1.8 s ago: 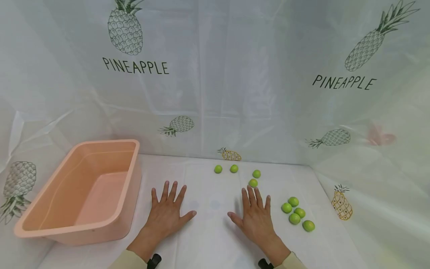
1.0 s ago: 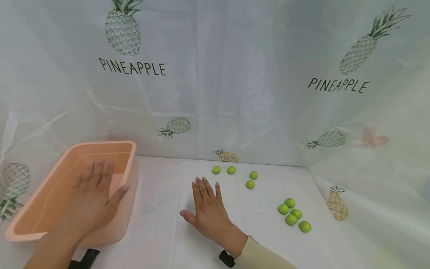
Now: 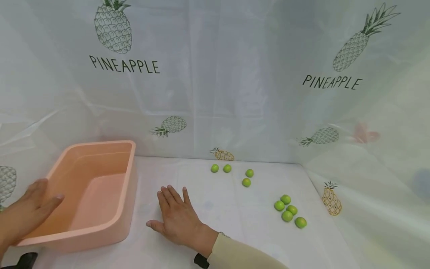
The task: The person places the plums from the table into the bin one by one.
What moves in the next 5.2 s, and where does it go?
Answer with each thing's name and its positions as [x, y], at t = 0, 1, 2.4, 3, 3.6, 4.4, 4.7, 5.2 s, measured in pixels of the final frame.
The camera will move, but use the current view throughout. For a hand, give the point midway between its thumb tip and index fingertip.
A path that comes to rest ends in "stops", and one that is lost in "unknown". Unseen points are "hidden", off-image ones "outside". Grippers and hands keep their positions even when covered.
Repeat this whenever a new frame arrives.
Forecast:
pink plastic bin: [101, 196] [150, 195] [180, 204] [181, 204] [183, 206] [199, 211] stops
green plum: [214, 169] [214, 169] [214, 169] hidden hidden [214, 166] [202, 184] [199, 192]
right hand: [151, 209] [191, 174] [230, 167] [219, 168] [222, 166] [218, 169] [206, 187] [201, 195]

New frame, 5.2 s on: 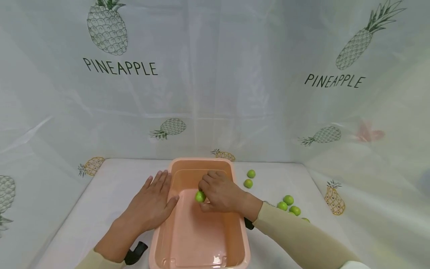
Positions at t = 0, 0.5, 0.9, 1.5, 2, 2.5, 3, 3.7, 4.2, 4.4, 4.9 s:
green plum: [200, 197] [200, 197] [201, 194] [198, 210] stops
right hand: [202, 199] [202, 199] [203, 196] [204, 193] [215, 175] [238, 160] [232, 170] [232, 170] [247, 171] [251, 171] [252, 164]

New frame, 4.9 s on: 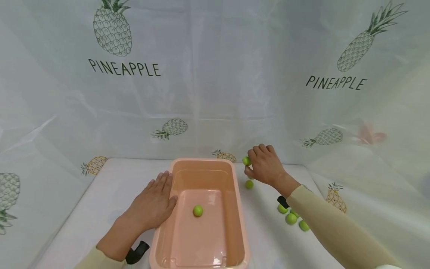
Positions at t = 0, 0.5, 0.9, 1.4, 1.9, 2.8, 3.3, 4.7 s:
green plum: [247, 161] [214, 176] [207, 184] [207, 185] [206, 184] [212, 188] [215, 190] [215, 190]
right hand: [253, 164] [220, 178] [212, 187] [212, 188] [212, 188] [214, 184] [232, 166] [254, 187]

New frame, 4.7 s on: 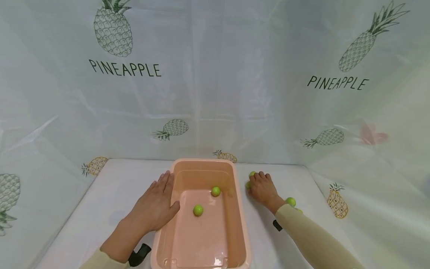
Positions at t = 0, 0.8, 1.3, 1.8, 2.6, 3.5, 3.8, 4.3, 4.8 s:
green plum: [249, 185] [254, 183] [254, 181] [249, 171] [212, 185] [213, 183] [209, 203] stops
right hand: [255, 187] [260, 187] [262, 185] [255, 176] [217, 188] [218, 187] [218, 187] [218, 187] [220, 184]

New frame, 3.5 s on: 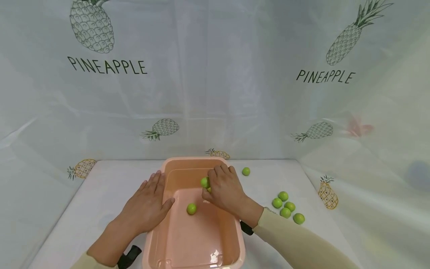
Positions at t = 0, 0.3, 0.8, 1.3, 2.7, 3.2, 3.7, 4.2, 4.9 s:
green plum: [205, 182] [202, 202] stops
green plum: [246, 172] [246, 172] [246, 172] [246, 172] hidden [251, 171] [253, 166] [244, 162] [202, 201]
right hand: [210, 186] [210, 186] [211, 185] [213, 182] [250, 173] [258, 171] [260, 168] [251, 164] [207, 204]

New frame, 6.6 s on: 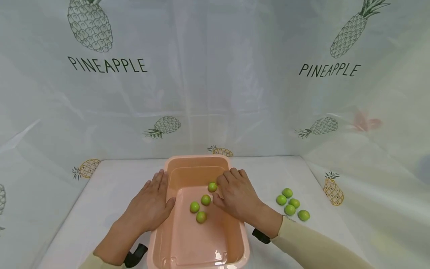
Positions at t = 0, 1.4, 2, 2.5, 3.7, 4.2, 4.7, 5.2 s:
green plum: [304, 215] [303, 214] [304, 208] [285, 193] [224, 175] [208, 193] stops
right hand: [220, 191] [310, 217] [310, 215] [293, 199] [231, 180] [212, 197] [215, 197] [216, 196]

